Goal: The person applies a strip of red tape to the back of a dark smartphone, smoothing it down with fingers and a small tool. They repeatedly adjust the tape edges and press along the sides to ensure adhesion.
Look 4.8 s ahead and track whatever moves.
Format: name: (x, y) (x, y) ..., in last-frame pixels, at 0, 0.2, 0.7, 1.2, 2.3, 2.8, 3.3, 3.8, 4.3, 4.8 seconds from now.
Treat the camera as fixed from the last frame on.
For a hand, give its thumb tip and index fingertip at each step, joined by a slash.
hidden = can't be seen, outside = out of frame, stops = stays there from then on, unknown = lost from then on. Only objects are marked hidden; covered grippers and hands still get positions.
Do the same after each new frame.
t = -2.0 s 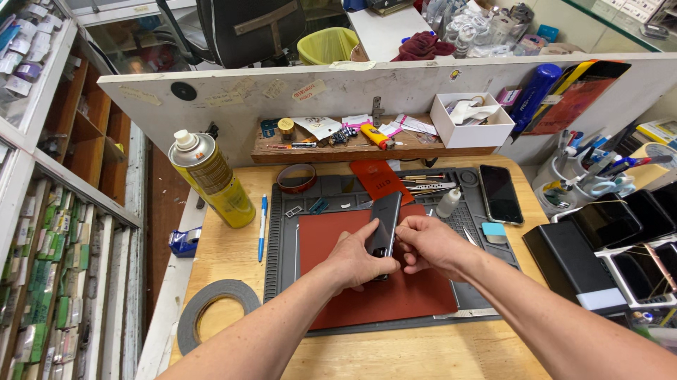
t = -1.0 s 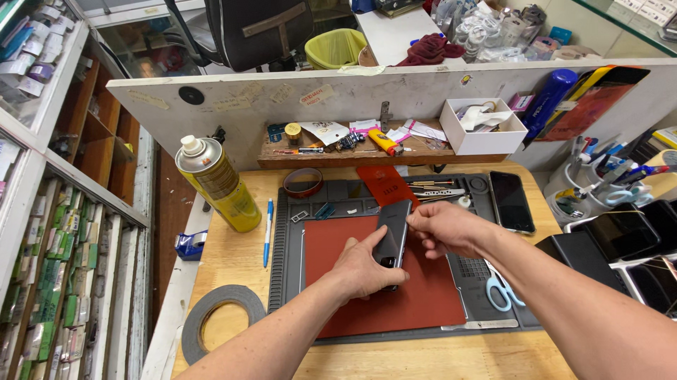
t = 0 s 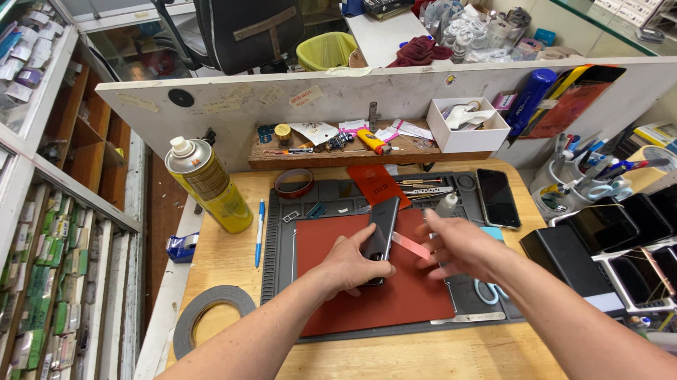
small clear dropper bottle: (445, 206) (445, 206) (426, 206) (426, 223) (469, 206) (447, 208) stops
right hand: (429, 217)/(422, 238) (456, 221)/(471, 207) (420, 225)/(419, 205) (421, 232)/(413, 212) (465, 205)/(469, 192) (439, 215)/(454, 197) (417, 222)/(415, 231) (402, 233)/(402, 239) (398, 233)/(406, 241) (399, 236)/(401, 247)

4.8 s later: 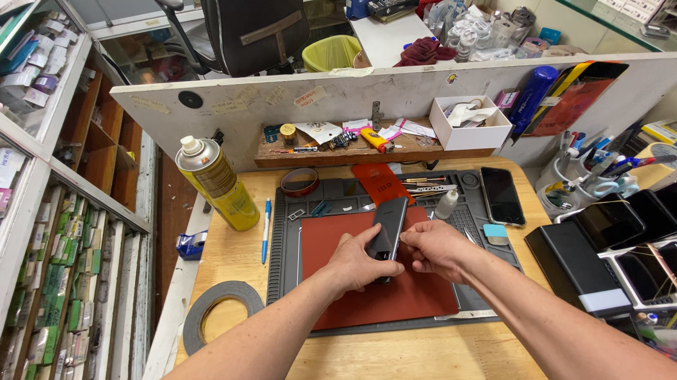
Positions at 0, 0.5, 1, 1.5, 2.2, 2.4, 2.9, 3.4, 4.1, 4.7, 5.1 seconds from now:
right hand: (401, 234)/(404, 245) (400, 241)/(404, 251) (399, 245)/(405, 256) (398, 248)/(404, 258) (395, 241)/(403, 252) (393, 246)/(402, 254) (393, 244)/(398, 255) (396, 241)/(396, 252) (390, 245)/(397, 255) (389, 249)/(395, 258) (389, 251)/(395, 260)

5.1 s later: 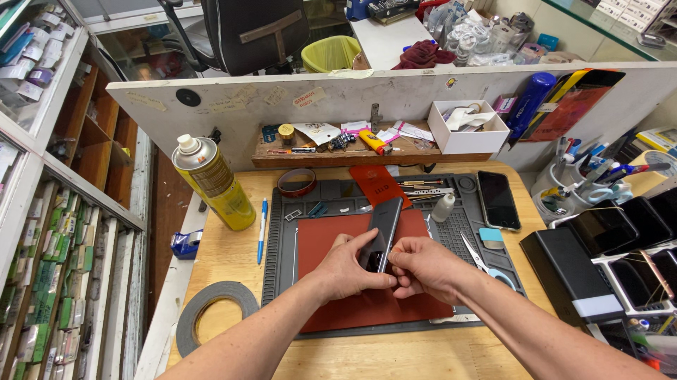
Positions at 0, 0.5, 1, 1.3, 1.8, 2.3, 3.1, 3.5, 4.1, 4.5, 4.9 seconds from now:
dark gray smartphone: (381, 234) (381, 233) (377, 221) (380, 221) (379, 221) (380, 222) (382, 223) (381, 220) (381, 222) (384, 214) (386, 216)
thin red plastic strip: hidden (406, 272) (406, 249) (407, 249) (405, 245) (410, 251) (410, 249) (409, 247) (409, 250) (410, 243) (412, 246)
small clear dropper bottle: (443, 208) (443, 208) (441, 208) (434, 218) (425, 235) (427, 236) (428, 236) (443, 221) (447, 212) (444, 205) (445, 206)
left hand: (393, 286)/(373, 233) (388, 283)/(371, 232) (395, 265)/(372, 221) (397, 265)/(375, 221) (397, 264)/(374, 221) (399, 267)/(375, 222) (400, 267)/(376, 222) (399, 264)/(374, 220) (396, 272)/(373, 210) (397, 263)/(374, 205) (400, 264)/(376, 207)
right hand: (388, 255)/(393, 264) (396, 246)/(397, 264) (433, 214)/(450, 194) (419, 231)/(416, 211) (418, 241)/(413, 228) (418, 237)/(417, 232) (423, 230)/(415, 226) (439, 212)/(431, 205) (445, 209)/(448, 199) (443, 203)/(450, 194) (436, 209)/(448, 199)

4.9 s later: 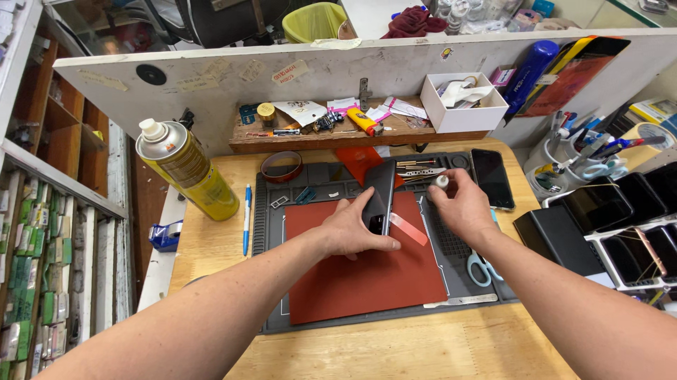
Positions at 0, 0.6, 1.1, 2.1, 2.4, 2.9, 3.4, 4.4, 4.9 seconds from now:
dark gray smartphone: (380, 198) (381, 197) (387, 198) (385, 198) (388, 194) (366, 194) (361, 195) stops
red rubber mat: (364, 256) (364, 256) (364, 256) (364, 240) (365, 235) (361, 243) stops
left hand: (396, 250)/(369, 189) (390, 249)/(372, 187) (399, 253)/(376, 187) (353, 313)/(362, 241) (354, 302)/(358, 239) (386, 178)/(351, 162) (381, 178)/(341, 161) (385, 186)/(362, 185) (387, 188)/(362, 186)
right hand: (432, 189)/(444, 177) (437, 195)/(460, 173) (387, 217)/(389, 218) (393, 210)/(390, 208) (395, 205)/(395, 203) (376, 212)/(387, 207) (382, 203)/(385, 208) (377, 208)/(387, 218) (379, 220)/(387, 229)

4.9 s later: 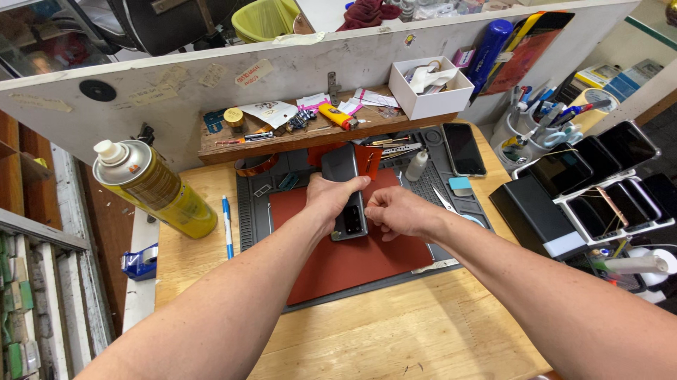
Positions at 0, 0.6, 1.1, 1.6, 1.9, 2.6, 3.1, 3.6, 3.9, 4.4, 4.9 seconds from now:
dark gray smartphone: (345, 193) (344, 194) (345, 194) (344, 195) (344, 193) (342, 195) (337, 203) stops
left hand: (368, 180)/(341, 181) (367, 182)/(336, 180) (369, 181)/(340, 180) (369, 182)/(339, 180) (365, 176)/(335, 179) (362, 234)/(367, 185) (370, 222)/(368, 193) (371, 221)/(365, 200) (366, 217)/(363, 197) (368, 205)/(364, 193) (369, 206)/(367, 196)
right hand: (365, 212)/(374, 220) (364, 217)/(373, 226) (367, 216)/(370, 226) (366, 225)/(371, 235) (367, 223)/(372, 232) (381, 208)/(384, 204) (385, 187)/(385, 189) stops

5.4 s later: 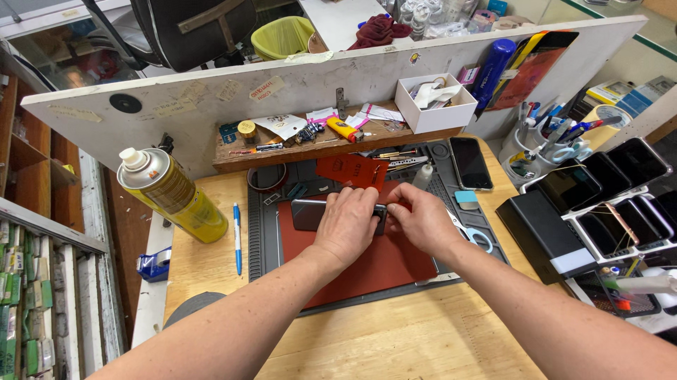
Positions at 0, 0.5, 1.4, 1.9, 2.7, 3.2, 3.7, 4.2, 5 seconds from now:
small clear dropper bottle: (422, 177) (422, 177) (422, 177) (422, 177) hidden hidden (424, 181) (417, 188) (417, 194)
right hand: (388, 206)/(390, 208) (386, 204)/(388, 204) (383, 201)/(383, 198) (385, 205)/(387, 203) (379, 195)/(377, 194) (379, 198)/(380, 201) (414, 188)/(425, 170) (414, 197)/(410, 181) (409, 197)/(406, 187)

